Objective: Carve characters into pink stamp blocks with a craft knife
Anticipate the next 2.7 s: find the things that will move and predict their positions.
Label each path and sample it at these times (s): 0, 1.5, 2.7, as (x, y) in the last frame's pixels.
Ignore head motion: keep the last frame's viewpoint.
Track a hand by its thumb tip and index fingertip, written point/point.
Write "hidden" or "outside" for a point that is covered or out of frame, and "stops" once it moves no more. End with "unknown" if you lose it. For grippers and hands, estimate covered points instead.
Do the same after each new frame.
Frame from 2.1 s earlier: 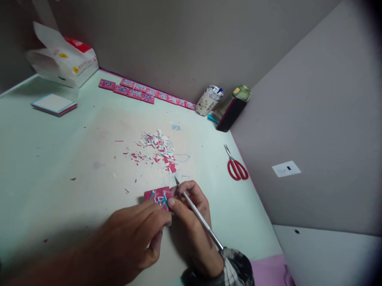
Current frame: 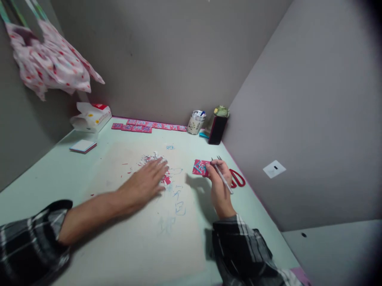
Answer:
pink stamp block with blue character: (201, 168) (191, 180) (190, 182)
silver craft knife: (222, 176) (214, 182) (213, 182)
stack of blank white stamp blocks: (83, 146) (83, 146) (91, 147)
left hand: (165, 192)/(174, 176) (102, 169)/(107, 162) (99, 147)/(97, 143)
right hand: (208, 162)/(212, 164) (195, 170)/(200, 172) (194, 171)/(198, 174)

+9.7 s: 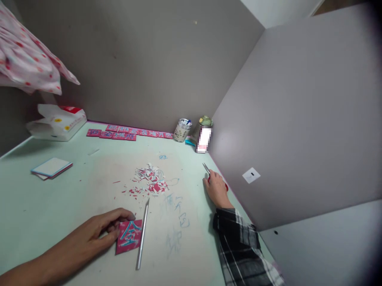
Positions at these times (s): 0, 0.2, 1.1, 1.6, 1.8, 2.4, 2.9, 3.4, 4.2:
pink stamp block with blue character: (129, 236) (129, 236) (129, 235) (130, 233) (128, 235) (128, 234) (131, 234) (131, 224) (131, 224)
white and red tissue pack: (61, 124) (61, 124) (61, 124) (61, 124) (61, 124) (61, 124) (61, 124) (61, 124) (71, 127)

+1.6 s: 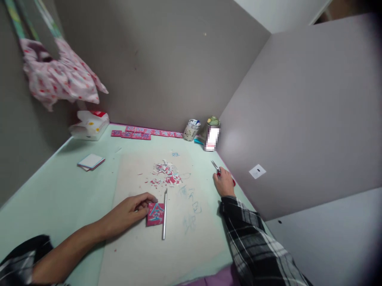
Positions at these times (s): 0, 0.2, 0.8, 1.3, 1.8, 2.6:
white and red tissue pack: (91, 126) (91, 126) (91, 126) (91, 126) (91, 126) (100, 128)
left hand: (151, 208)/(156, 206) (148, 211)/(156, 207) (150, 208)/(157, 207) (150, 212)/(157, 210) (102, 168)/(94, 157) (107, 110)/(106, 108)
right hand: (213, 172)/(217, 168) (215, 173)/(218, 167) (216, 174)/(218, 169) (210, 174)/(208, 168) (180, 151)/(179, 146) (161, 160)/(160, 160)

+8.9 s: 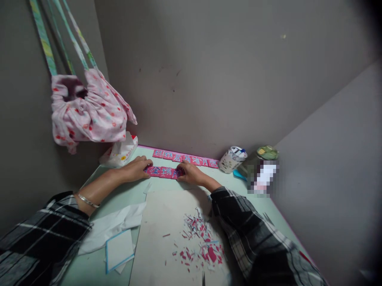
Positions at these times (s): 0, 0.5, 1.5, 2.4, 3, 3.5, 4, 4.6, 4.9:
pink stamp block with blue character: hidden hidden hidden hidden hidden outside outside (189, 268) (196, 278)
short row of carved pink stamp blocks: (163, 172) (165, 171) (164, 169) (168, 163) stops
left hand: (151, 174)/(152, 167) (153, 171)/(153, 165) (152, 168)/(153, 161) (156, 161)/(154, 154) (158, 165)/(156, 154) (162, 167)/(160, 155) outside outside/(198, 274) outside/(198, 255)
right hand: (175, 175)/(175, 169) (176, 160)/(177, 155) (176, 174)/(177, 167) (188, 171)/(190, 165) (198, 167)/(207, 160) (204, 172)/(206, 165) (226, 246)/(218, 233) (229, 254)/(220, 244) (232, 251)/(224, 245)

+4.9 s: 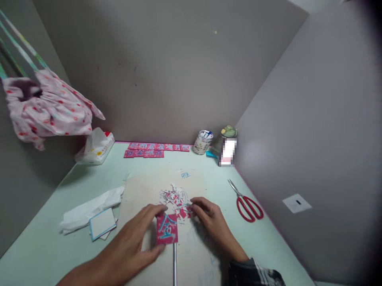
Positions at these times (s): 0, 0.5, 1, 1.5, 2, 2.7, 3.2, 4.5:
pink stamp block with blue character: (167, 228) (163, 222) (143, 205) (125, 145) (125, 144) (127, 145) (123, 145) (123, 145)
left hand: (156, 244)/(165, 211) (154, 236)/(153, 205) (135, 213)/(136, 184) (129, 150)/(126, 144) (126, 145)/(125, 141) (129, 148)/(129, 144) (146, 155)/(145, 147) (170, 177)/(168, 171)

